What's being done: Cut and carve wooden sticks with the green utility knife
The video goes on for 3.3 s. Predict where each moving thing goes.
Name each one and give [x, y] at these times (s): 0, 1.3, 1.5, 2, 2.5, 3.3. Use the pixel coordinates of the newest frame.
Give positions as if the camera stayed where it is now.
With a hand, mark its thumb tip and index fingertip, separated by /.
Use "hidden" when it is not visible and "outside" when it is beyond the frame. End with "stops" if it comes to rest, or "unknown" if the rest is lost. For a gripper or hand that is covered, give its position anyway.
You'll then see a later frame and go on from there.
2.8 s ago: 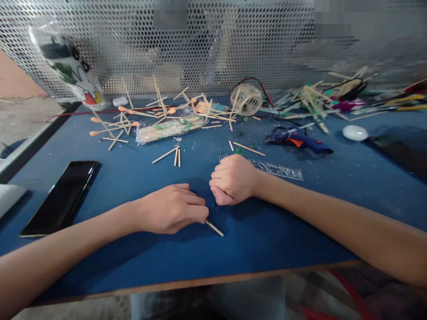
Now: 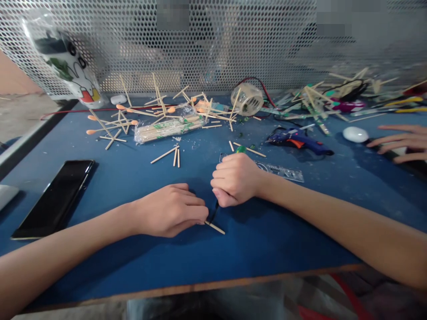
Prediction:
green utility knife: [225, 184] [223, 189] [223, 190] [221, 189] [221, 188] [221, 193]
thin wooden stick: [211, 226] [213, 227] [213, 227] [213, 226] [215, 226] [216, 234]
left hand: [201, 220]/[199, 226] [203, 221]/[195, 221] [200, 221]/[194, 224] [202, 220]/[195, 222] [201, 220]/[195, 223] [205, 229]/[195, 229]
right hand: [212, 193]/[224, 192] [211, 194]/[222, 192] [210, 194]/[221, 192] [208, 196]/[219, 194] [209, 195]/[219, 192] [206, 202]/[217, 197]

